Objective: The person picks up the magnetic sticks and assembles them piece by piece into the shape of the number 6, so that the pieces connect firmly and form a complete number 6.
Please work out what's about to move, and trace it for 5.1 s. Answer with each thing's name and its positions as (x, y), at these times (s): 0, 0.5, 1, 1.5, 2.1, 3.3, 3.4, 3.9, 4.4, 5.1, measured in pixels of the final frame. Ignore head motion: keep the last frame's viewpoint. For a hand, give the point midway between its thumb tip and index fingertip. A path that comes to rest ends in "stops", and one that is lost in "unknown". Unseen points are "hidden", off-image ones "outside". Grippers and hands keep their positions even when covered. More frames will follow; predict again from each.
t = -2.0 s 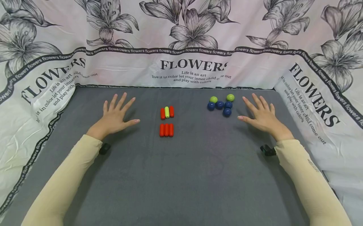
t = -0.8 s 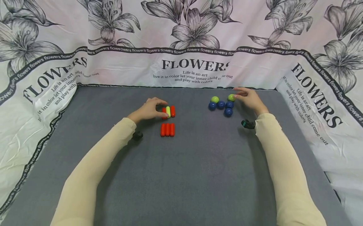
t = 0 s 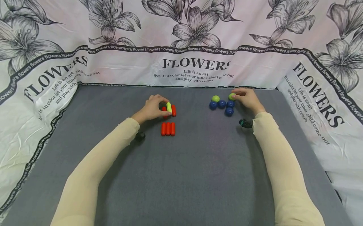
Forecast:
lime green magnetic stick: (169, 108) (165, 100) (168, 103) (175, 110) (189, 116) (198, 118) stops
lime green magnetic ball: (233, 96) (235, 91) (231, 97) (221, 111) (211, 118) stops
left hand: (173, 108) (170, 101) (172, 103) (181, 110) (192, 116) (201, 118) (201, 119) (202, 106) (213, 93) (218, 98)
right hand: (234, 94) (237, 89) (233, 94) (223, 108) (215, 116) (210, 117) (210, 118) (210, 118) stops

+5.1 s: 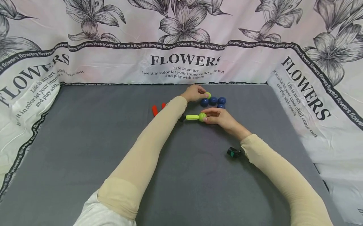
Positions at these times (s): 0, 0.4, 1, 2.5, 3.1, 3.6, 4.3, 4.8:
lime green magnetic ball: (208, 95) (206, 95) (199, 95) (178, 117) stops
left hand: (209, 94) (209, 94) (202, 94) (181, 117) (180, 118) (180, 118) (176, 115) (159, 119)

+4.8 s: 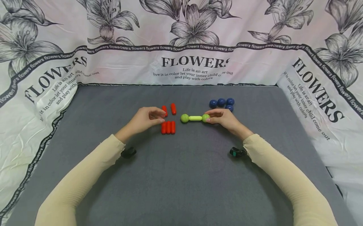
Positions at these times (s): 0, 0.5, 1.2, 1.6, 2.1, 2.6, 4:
red magnetic stick: (164, 127) (164, 127) (163, 127) (162, 126) (162, 125) (174, 125) (184, 128)
left hand: (168, 118) (166, 125) (167, 126) (166, 126) (166, 123) (177, 123) (187, 127)

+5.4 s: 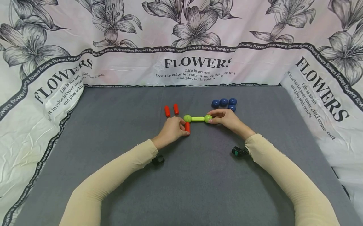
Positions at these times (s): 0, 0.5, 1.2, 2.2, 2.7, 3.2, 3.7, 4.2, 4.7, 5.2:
dark blue magnetic ball: (216, 104) (216, 104) (216, 104) (216, 104) (215, 104) (216, 102) (209, 114) (197, 134) (193, 139) (192, 139)
left hand: (190, 129) (189, 126) (174, 124) (189, 125) (191, 128) (192, 132) stops
right hand: (211, 117) (211, 117) (210, 117) (219, 101) (219, 103) (218, 102) (211, 114) (199, 134) (196, 139) (196, 138)

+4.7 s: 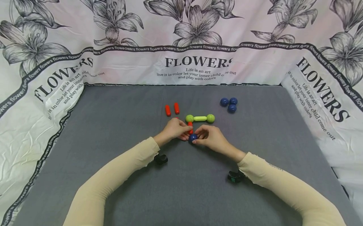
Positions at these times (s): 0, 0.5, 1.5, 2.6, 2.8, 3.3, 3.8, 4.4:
red magnetic stick: hidden hidden hidden (170, 127) (169, 127) (180, 142) (187, 149) (189, 148)
left hand: (195, 130) (195, 130) (183, 122) (174, 125) (173, 125) (184, 139) (190, 147) (192, 146)

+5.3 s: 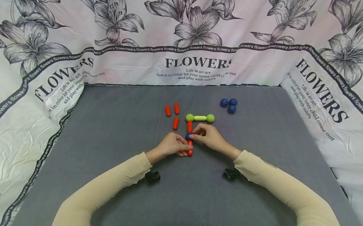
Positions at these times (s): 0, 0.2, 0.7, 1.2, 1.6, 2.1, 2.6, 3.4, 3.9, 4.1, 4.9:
dark blue magnetic ball: (232, 109) (232, 109) (232, 109) (232, 109) (232, 109) (231, 109) (220, 109) (210, 110) (215, 110) (215, 112) (196, 148)
right hand: (194, 135) (194, 135) (206, 120) (234, 105) (235, 108) (235, 108) (232, 109) (211, 109) (216, 108) (217, 111) (199, 147)

